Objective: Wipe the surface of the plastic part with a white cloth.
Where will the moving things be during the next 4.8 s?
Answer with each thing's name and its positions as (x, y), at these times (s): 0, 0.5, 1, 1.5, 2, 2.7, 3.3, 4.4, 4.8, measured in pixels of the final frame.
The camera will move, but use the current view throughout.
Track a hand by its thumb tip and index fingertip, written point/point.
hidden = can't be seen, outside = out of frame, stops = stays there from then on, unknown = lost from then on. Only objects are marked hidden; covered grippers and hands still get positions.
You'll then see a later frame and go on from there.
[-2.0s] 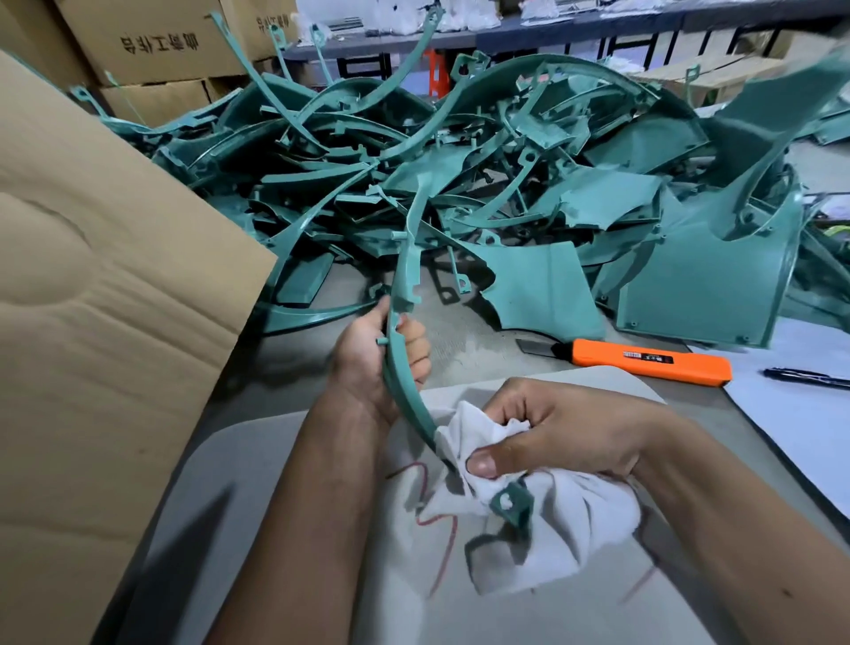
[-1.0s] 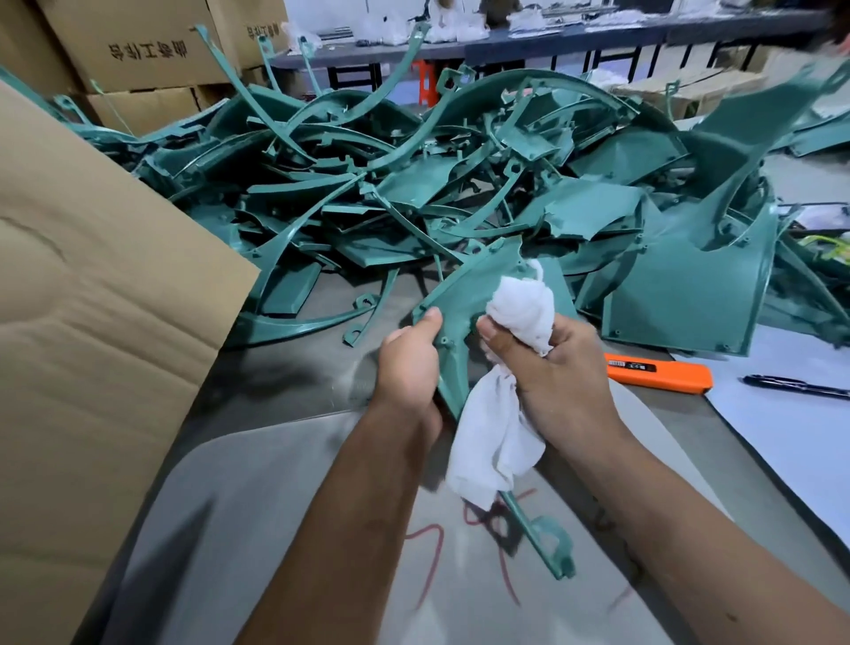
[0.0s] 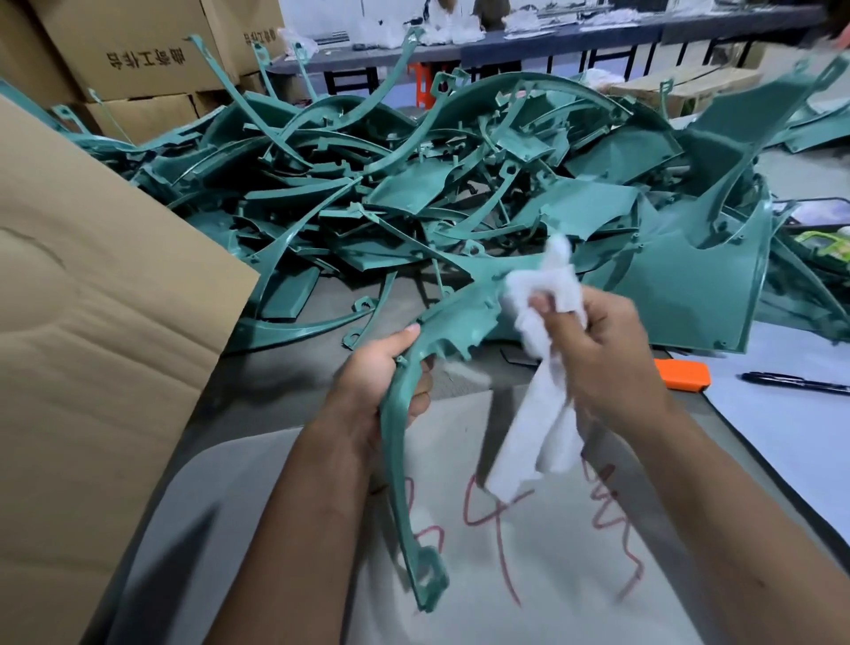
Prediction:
green plastic part: (458, 319) (445, 320) (454, 315) (456, 327) (476, 335) (454, 326) (463, 318) (471, 311) (447, 292)
white cloth: (542, 372) (496, 401) (529, 357) (516, 314) (580, 342) (524, 397) (532, 362) (579, 351) (538, 357)
left hand: (419, 332)/(424, 351) (427, 333)/(428, 352) (430, 338)/(438, 348) (435, 342)/(435, 354) (427, 338)/(424, 362) (426, 315)/(447, 319) (428, 321)/(445, 331) (437, 325)/(444, 316) (425, 314)/(432, 303)
right hand: (537, 292)/(542, 336) (482, 315)/(481, 347) (530, 307)/(526, 315) (507, 309)/(508, 308) (584, 267)/(579, 292) (510, 312)/(528, 363) (556, 281)/(560, 331) (617, 263)/(595, 296) (519, 304)/(525, 279)

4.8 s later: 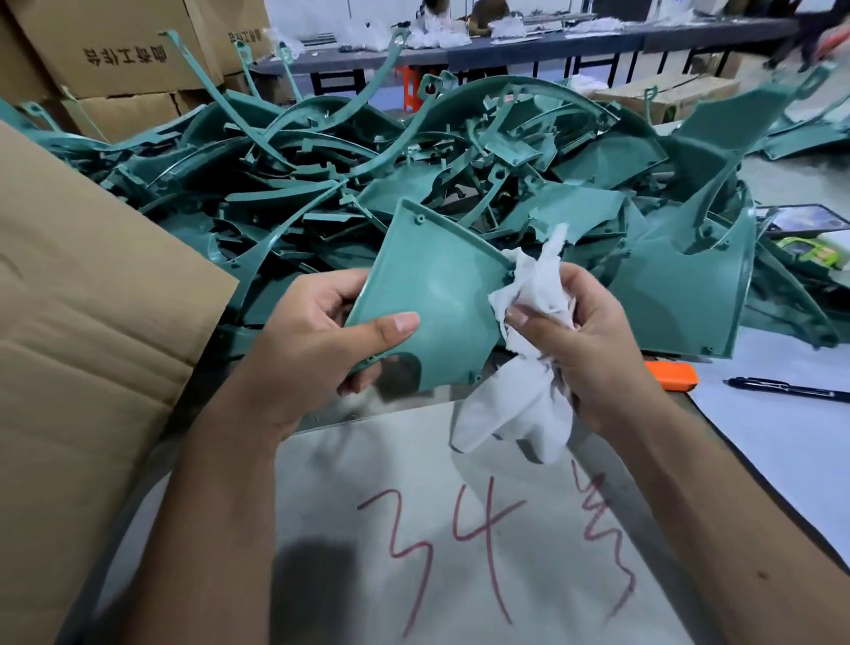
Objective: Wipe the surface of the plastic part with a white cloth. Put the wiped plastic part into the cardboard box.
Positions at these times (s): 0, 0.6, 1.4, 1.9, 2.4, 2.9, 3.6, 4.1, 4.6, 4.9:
green plastic part: (436, 299) (449, 344) (458, 323) (449, 291) (437, 285) (397, 184) (386, 148) hidden hidden hidden
white cloth: (529, 366) (516, 300) (539, 344) (579, 312) (570, 391) (544, 464) (512, 484) stops
left hand: (413, 322)/(420, 311) (444, 354)/(421, 362) (413, 298)/(378, 354) (388, 275)/(374, 339) (370, 266)/(355, 330) (304, 149)/(329, 172) (313, 182)/(323, 151) unknown
right hand: (509, 311)/(515, 286) (500, 304)/(496, 299) (527, 301)/(531, 326) (620, 257)/(611, 291) (577, 259)/(544, 337) (499, 365)/(494, 384) (527, 137)/(491, 205) unknown

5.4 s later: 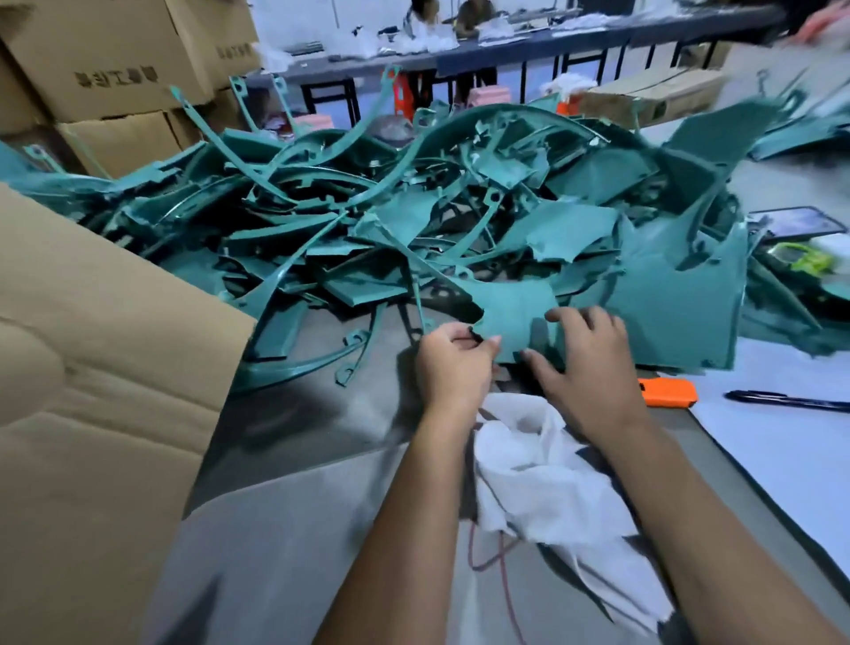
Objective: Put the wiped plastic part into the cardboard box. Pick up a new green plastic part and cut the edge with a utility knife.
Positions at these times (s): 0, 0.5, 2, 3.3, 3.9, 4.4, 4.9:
green plastic part: (515, 317) (461, 304) (414, 350) (423, 349) (427, 341) (423, 348) (419, 347)
orange utility knife: (660, 391) (660, 391) (517, 403) (493, 375) (528, 365) (512, 366) (537, 359)
left hand: (495, 342)/(482, 339) (447, 347)/(408, 298) (411, 375)/(381, 367) (425, 380)/(369, 367) (420, 380)/(370, 366) (424, 382)/(370, 369) (417, 384)/(365, 360)
right hand: (527, 355)/(552, 321) (522, 340)/(532, 338) (507, 328)/(498, 354) (483, 343)/(486, 371) (515, 333)/(521, 367) (503, 332)/(507, 363) (530, 323)/(531, 353)

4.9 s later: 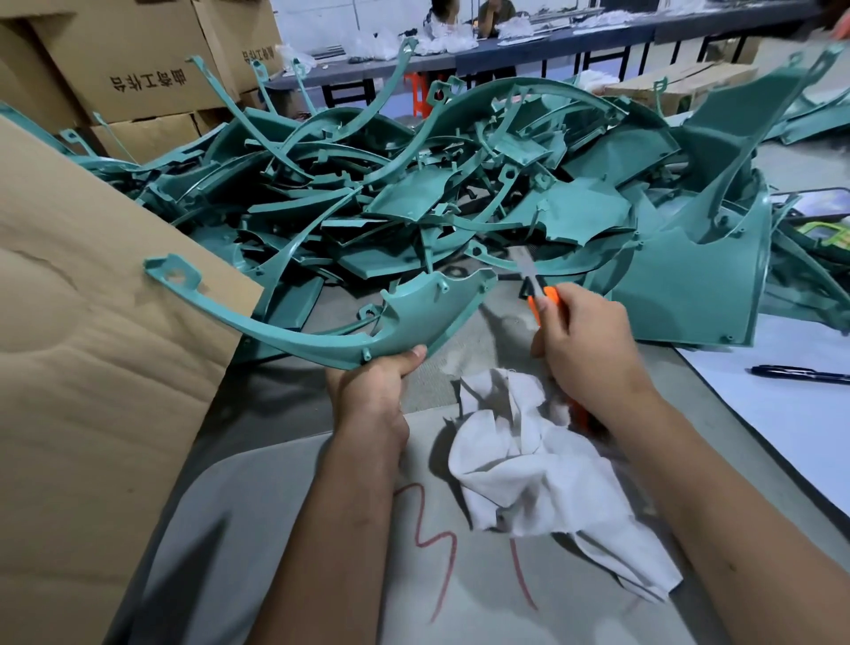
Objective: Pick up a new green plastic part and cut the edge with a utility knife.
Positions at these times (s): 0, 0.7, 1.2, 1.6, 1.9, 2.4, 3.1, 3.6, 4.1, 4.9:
green plastic part: (428, 309) (432, 313) (435, 315) (431, 304) (408, 245) (413, 262) (417, 253) (421, 256) (416, 264) (419, 266)
orange utility knife: (547, 317) (536, 332) (573, 336) (579, 351) (539, 311) (521, 314) (495, 345) (497, 339) (592, 284) (528, 313)
left hand: (426, 353)/(374, 331) (432, 356)/(388, 338) (428, 361)/(386, 339) (426, 347)/(383, 327) (392, 283)/(386, 273) (395, 286)/(391, 279) (402, 277)/(399, 275) (400, 280)/(395, 274) (394, 287)/(387, 276) (395, 292)/(391, 284)
right hand: (542, 291)/(543, 323) (533, 292)/(511, 320) (554, 291)/(538, 321) (557, 301)/(551, 333) (519, 302)/(524, 328) (497, 309)/(520, 341) (472, 337)/(498, 358) (477, 330)/(501, 354) (572, 267)/(580, 310) (503, 302)/(529, 334)

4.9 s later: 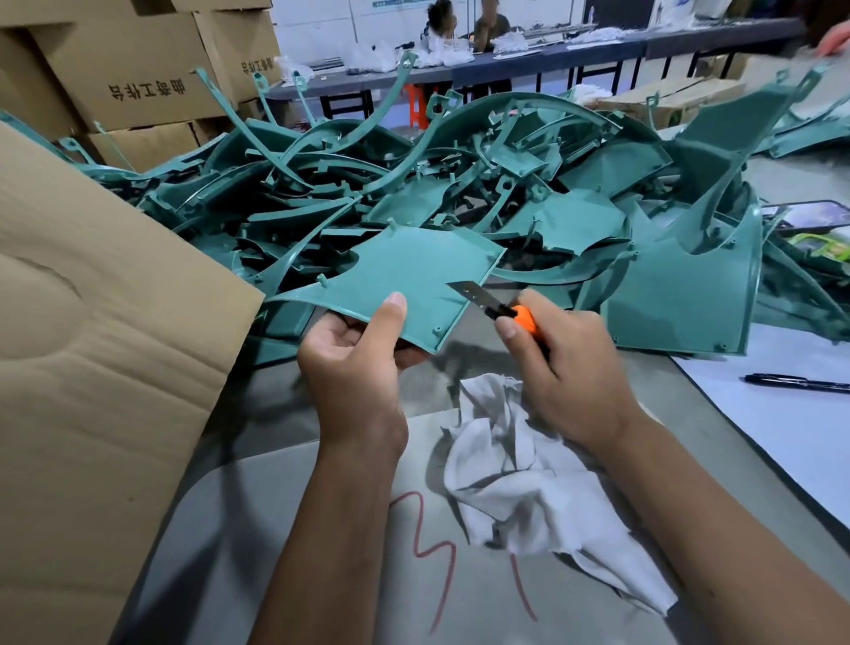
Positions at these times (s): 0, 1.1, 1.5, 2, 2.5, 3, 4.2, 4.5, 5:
green plastic part: (418, 277) (461, 273) (434, 269) (448, 274) (456, 306) (446, 296) (465, 333) (467, 342) (451, 360)
orange utility knife: (526, 323) (568, 315) (559, 307) (621, 285) (572, 313) (533, 321) (534, 316) (587, 292) (643, 279)
left hand: (395, 302)/(391, 294) (442, 317)/(427, 287) (410, 307)/(399, 294) (414, 306)/(407, 277) (403, 297)/(418, 291) (437, 323)/(435, 342) (451, 342)/(440, 364) (437, 353)/(440, 347) (414, 374)/(428, 353)
right hand: (502, 312)/(527, 344) (506, 314)/(519, 326) (534, 293)/(546, 339) (598, 255)/(609, 319) (516, 305)/(531, 310) (508, 303)/(526, 347) (513, 307)/(535, 344) (566, 278)/(585, 321) (626, 262)/(641, 308)

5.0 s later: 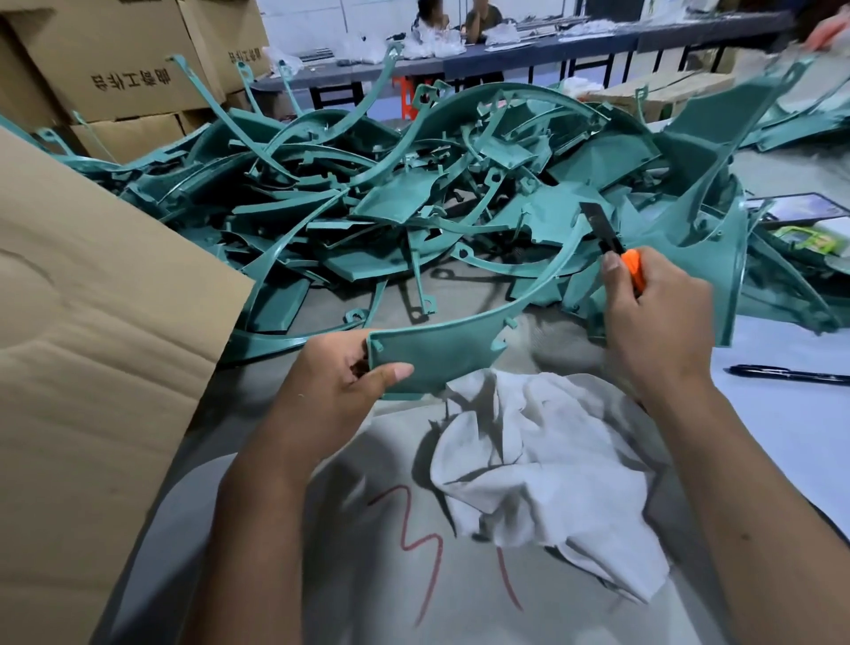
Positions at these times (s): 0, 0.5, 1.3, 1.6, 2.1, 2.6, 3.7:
green plastic part: (438, 352) (423, 343) (412, 349) (423, 345) (413, 335) (420, 353) (394, 355)
orange utility knife: (630, 270) (543, 300) (611, 298) (594, 311) (536, 319) (610, 277) (552, 285)
left hand: (401, 366)/(415, 345) (385, 359)/(395, 332) (364, 357)/(375, 343) (384, 355)/(384, 316) (371, 340)/(371, 332) (386, 358)/(380, 357) (363, 310)/(385, 325)
right hand: (613, 253)/(627, 299) (520, 292)/(546, 327) (599, 235)/(573, 226) (552, 270)/(572, 279) (505, 303)/(537, 338) (581, 253)/(615, 309) (534, 276)/(534, 293)

